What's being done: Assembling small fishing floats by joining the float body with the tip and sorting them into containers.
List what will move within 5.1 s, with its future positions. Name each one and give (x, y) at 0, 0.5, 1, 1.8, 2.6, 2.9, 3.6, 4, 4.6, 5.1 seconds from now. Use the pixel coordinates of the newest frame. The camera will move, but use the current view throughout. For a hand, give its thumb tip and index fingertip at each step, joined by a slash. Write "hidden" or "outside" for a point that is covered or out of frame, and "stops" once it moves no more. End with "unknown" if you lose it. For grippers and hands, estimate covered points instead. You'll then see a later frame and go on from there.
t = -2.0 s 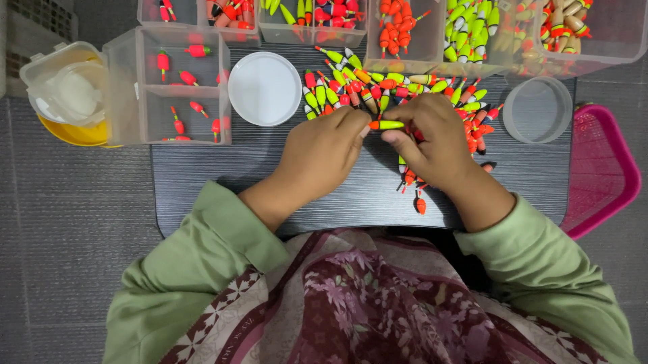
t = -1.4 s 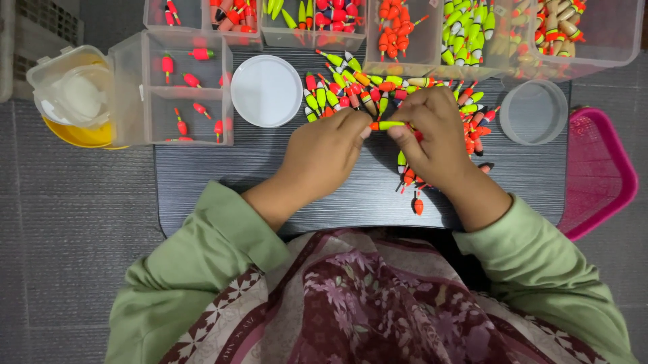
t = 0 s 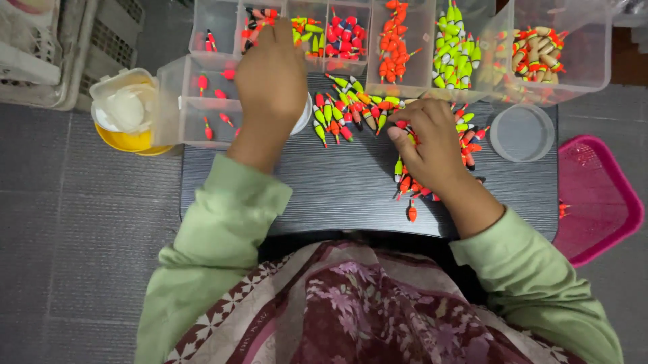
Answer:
yellow float with white end: hidden hidden (377, 135) (379, 138) (376, 134) (375, 136) (375, 137) (374, 135) (376, 134) (471, 72)
left hand: (297, 55)/(287, 37) (331, 140)/(340, 135) (369, 137)/(371, 131) (363, 140)/(365, 137) (362, 135)/(361, 132) (364, 138)/(365, 134) (364, 137)/(363, 140) (362, 135)/(360, 140) (363, 131)/(359, 140) (344, 129)/(355, 121)
right hand: (393, 128)/(391, 119) (384, 132)/(388, 120) (381, 140)/(385, 129) (375, 142)/(382, 130) (374, 142)/(377, 128) (380, 138)/(381, 132) (379, 138)/(380, 135) (377, 139)/(380, 132) (374, 140)/(377, 125) (465, 78)/(470, 74)

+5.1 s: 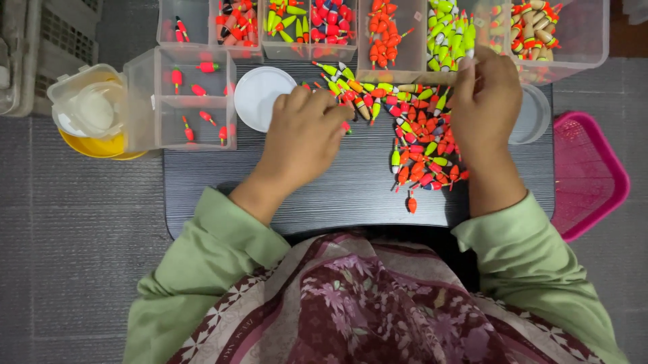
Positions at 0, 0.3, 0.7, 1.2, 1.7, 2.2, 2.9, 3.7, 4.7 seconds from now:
pink-red float with green tip: (345, 126) (355, 126) (367, 126) (370, 129) (369, 130) (367, 130) (368, 131) (368, 131) hidden
left hand: (337, 123)/(348, 113) (343, 130)/(347, 125) (362, 131)/(365, 121) (367, 136)/(366, 124) (370, 139)/(366, 122) (367, 137)/(367, 121) (369, 140)/(366, 124) (368, 138)/(365, 123) (235, 86)/(238, 68)
right hand: (463, 62)/(467, 57) (421, 86)/(426, 61) (374, 131)/(376, 127) (377, 125)/(376, 130) (383, 124)/(378, 130) (379, 129)/(377, 133) (379, 128)/(375, 131) stops

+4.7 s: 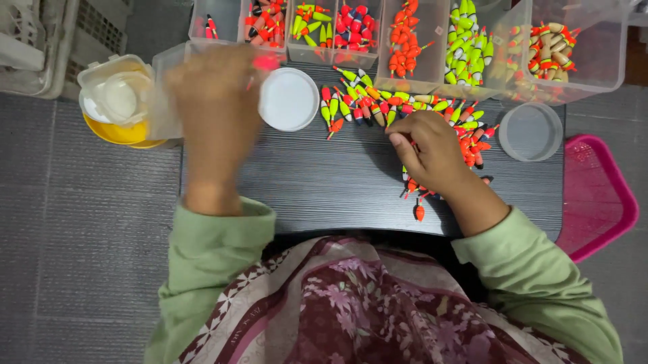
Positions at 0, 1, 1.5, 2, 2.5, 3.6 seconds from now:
small orange float: (336, 125) (376, 141) (387, 136) stops
left hand: (262, 82)/(267, 64) (370, 141)/(369, 134) (374, 138)/(376, 134) (369, 136)/(373, 133) stops
right hand: (394, 135)/(390, 132) (377, 144)/(379, 136) (383, 138)/(387, 131) stops

